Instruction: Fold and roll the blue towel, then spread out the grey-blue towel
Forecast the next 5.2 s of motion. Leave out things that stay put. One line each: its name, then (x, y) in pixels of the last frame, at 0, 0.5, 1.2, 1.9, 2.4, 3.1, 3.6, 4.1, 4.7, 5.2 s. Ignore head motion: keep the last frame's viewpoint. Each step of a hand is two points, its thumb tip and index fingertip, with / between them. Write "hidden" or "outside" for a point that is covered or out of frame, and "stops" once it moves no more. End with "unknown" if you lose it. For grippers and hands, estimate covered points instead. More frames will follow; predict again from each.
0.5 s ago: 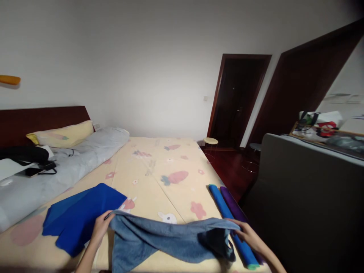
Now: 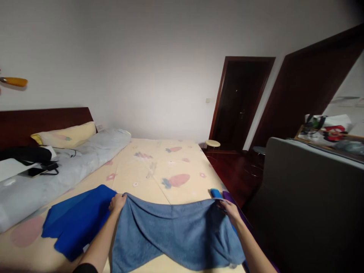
grey-blue towel: (173, 230) (177, 229) (171, 231) (169, 233) (171, 237) (170, 237) (173, 231) (172, 227) (171, 225) (168, 220)
left hand: (127, 194)/(125, 197) (120, 239)/(114, 238) (104, 250)/(102, 258) (96, 255)/(97, 262) (93, 260)/(93, 261) (158, 260)/(161, 246) (161, 209)/(163, 208) (159, 211)/(162, 205) (138, 210)/(133, 204) (135, 208)/(130, 201)
right hand: (220, 199)/(218, 199) (223, 250)/(220, 237) (233, 264)/(228, 256) (237, 270)/(229, 257) (240, 268)/(232, 263) (180, 256)/(179, 243) (189, 208)/(189, 206) (185, 212)/(188, 205) (202, 214)/(205, 207) (203, 210)/(207, 204)

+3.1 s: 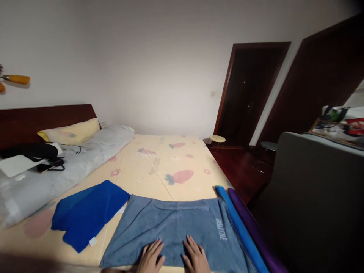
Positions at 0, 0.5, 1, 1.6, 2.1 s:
grey-blue towel: (173, 234) (176, 227) (176, 224) (175, 221) (172, 216)
left hand: (162, 255)/(165, 241) (165, 206)/(167, 204) (162, 207)/(166, 202) (142, 206)/(137, 200) (139, 204)/(134, 197)
right hand: (184, 253)/(183, 240) (193, 205)/(192, 203) (189, 209)/(191, 201) (206, 211)/(209, 204) (207, 207)/(212, 201)

